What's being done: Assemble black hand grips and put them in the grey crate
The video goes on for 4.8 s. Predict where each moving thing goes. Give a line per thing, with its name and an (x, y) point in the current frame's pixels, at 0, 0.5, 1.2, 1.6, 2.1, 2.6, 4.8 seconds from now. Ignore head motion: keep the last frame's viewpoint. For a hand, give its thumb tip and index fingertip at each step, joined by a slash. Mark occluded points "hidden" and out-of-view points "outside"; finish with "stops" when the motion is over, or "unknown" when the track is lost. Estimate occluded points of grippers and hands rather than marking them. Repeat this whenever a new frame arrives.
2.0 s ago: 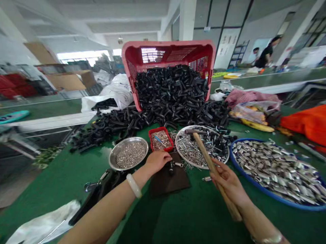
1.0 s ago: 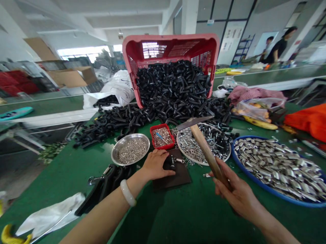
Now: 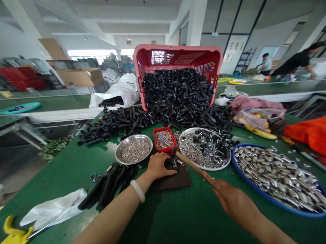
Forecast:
wooden-handled hammer: (200, 173) (223, 150) (230, 153) stops
black grip handle with metal clip: (170, 164) (172, 160) (173, 164) (175, 163) (173, 155) (176, 160) (173, 156)
plain black grip handle: hidden hidden hidden (102, 123) (162, 158) (164, 162) (166, 168)
left hand: (176, 173)/(170, 159) (181, 166)/(171, 152) (123, 142)/(124, 139) (107, 121)/(108, 123) (167, 136)/(171, 139) (171, 137)/(174, 141) (175, 169)/(171, 152)
right hand: (218, 189)/(207, 171) (222, 158)/(221, 150) (179, 153)/(179, 155) (180, 152)/(181, 154) (173, 144)/(173, 142) (174, 147)/(174, 148) (167, 141)/(168, 140)

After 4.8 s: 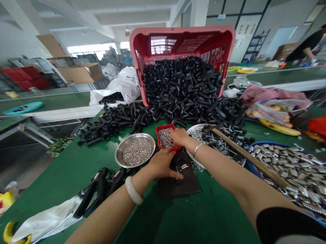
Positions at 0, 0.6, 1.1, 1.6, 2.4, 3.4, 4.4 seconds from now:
black grip handle with metal clip: (179, 160) (176, 161) (176, 161) (176, 161) (183, 165) (182, 168) (180, 167)
plain black grip handle: (171, 171) (167, 172) (167, 172) (167, 172) (169, 174) (172, 176) (170, 178)
left hand: (181, 173)/(176, 152) (168, 142)/(167, 142) (163, 138)/(163, 138) (172, 162)/(172, 161) (177, 162)/(175, 161) (182, 188)/(177, 165) (177, 163)/(169, 165)

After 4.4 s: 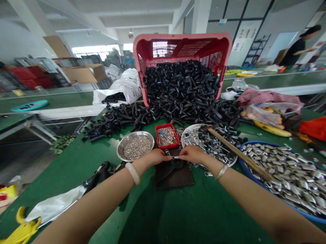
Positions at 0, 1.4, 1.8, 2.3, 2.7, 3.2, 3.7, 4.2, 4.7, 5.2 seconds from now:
black grip handle with metal clip: (176, 161) (164, 159) (164, 159) (163, 158) (164, 157) (161, 162) (161, 162) (161, 162) (169, 161) (167, 161)
small blue-handled tool: (164, 134) (183, 148) (185, 148) (189, 147) (188, 136) (175, 134) (165, 132) stops
left hand: (173, 159)/(166, 161) (168, 155)/(165, 152) (168, 155)/(164, 152) (168, 155)/(164, 152) (167, 154)/(164, 150) (146, 151)/(145, 150) (142, 147)/(141, 148) (160, 152)/(160, 151) (168, 157)/(169, 155) (168, 157)/(168, 155)
right hand: (180, 157)/(180, 158) (176, 152)/(178, 151) (177, 152)/(179, 149) (178, 149)/(181, 149) (178, 138)/(180, 136) (154, 140)/(155, 140) (144, 145)/(145, 146) (172, 147)/(171, 148) (181, 153)/(182, 157) (181, 155)/(183, 158)

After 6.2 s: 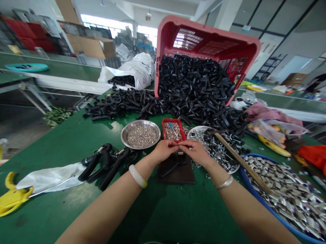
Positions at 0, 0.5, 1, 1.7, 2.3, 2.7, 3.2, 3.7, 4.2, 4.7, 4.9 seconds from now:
wooden-handled hammer: (239, 159) (239, 159) (239, 159) (239, 159) (239, 159) (239, 159) (239, 159) (239, 159) (241, 161) (238, 160) (232, 163)
plain black grip handle: (170, 169) (170, 169) (170, 169) (169, 170) (168, 171) (170, 169) (170, 169) (169, 170) (170, 169) (173, 163) (173, 164)
left hand: (179, 147)/(179, 148) (177, 146)/(177, 147) (171, 152)/(172, 151) (170, 153)/(171, 152) (168, 153)/(170, 153) (174, 152)/(175, 153) (176, 153)/(177, 154) (176, 155)/(176, 155) (175, 159)/(181, 154) (179, 172)/(181, 157) (175, 170)/(181, 157)
right hand: (182, 146)/(179, 145) (181, 144)/(180, 145) (181, 155)/(178, 155) (179, 156)/(176, 154) (178, 157)/(173, 154) (181, 168)/(178, 155) (184, 170)/(180, 158) (185, 171)/(180, 158) (237, 165)/(236, 158) (235, 162)/(232, 162) (239, 179)/(234, 164)

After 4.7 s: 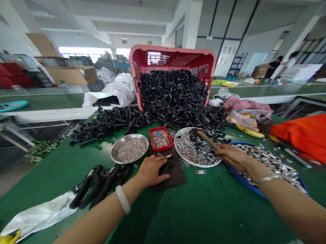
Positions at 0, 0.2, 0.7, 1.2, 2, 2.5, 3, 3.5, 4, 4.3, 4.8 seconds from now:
wooden-handled hammer: (219, 150) (212, 154) (207, 156) (203, 171) (192, 172) (203, 157) (212, 145) (221, 158) stops
black grip handle with metal clip: (167, 158) (167, 159) (169, 159) (169, 161) (167, 161) (166, 161) (92, 175) (93, 171) stops
plain black grip handle: (164, 168) (164, 169) (165, 169) (164, 170) (160, 168) (161, 169) (96, 185) (92, 180) stops
left hand: (168, 175)/(168, 161) (164, 174)/(168, 160) (163, 174)/(168, 160) (161, 174)/(168, 161) (160, 173)/(160, 158) (160, 177)/(157, 163) (88, 178)/(85, 176) (152, 175)/(152, 168) (185, 169)/(185, 164) (190, 172)/(190, 167) (195, 156)/(195, 154)
right hand: (215, 153)/(214, 153) (216, 166)/(212, 155) (217, 182)/(212, 161) (215, 184)/(205, 168) (206, 186)/(194, 170) unknown

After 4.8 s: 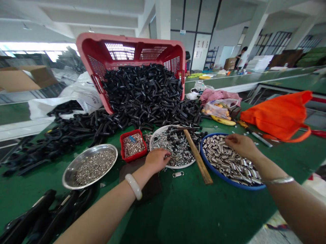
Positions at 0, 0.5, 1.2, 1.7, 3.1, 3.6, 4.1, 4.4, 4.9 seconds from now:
shiny metal clip: hidden hidden (222, 144) (218, 141) (199, 164) (228, 156) (191, 162) (175, 164) (161, 161)
small metal spring: hidden hidden hidden (165, 152) (191, 162) (201, 148) (180, 170) (170, 169) (159, 164)
left hand: (169, 158)/(170, 155) (174, 158)/(174, 155) (169, 157)/(171, 156) (168, 153)/(170, 150) (188, 157)/(194, 167) (199, 149)/(202, 149) (180, 169)/(179, 167) (171, 168)/(170, 166) (160, 164)/(159, 163)
right hand: (224, 143)/(224, 143) (221, 154)/(218, 153) (223, 146)/(221, 141) (217, 147)/(215, 140) (201, 171)/(197, 163) (226, 156)/(224, 152) (186, 165)/(188, 162) (173, 162)/(176, 164) (160, 156)/(163, 162)

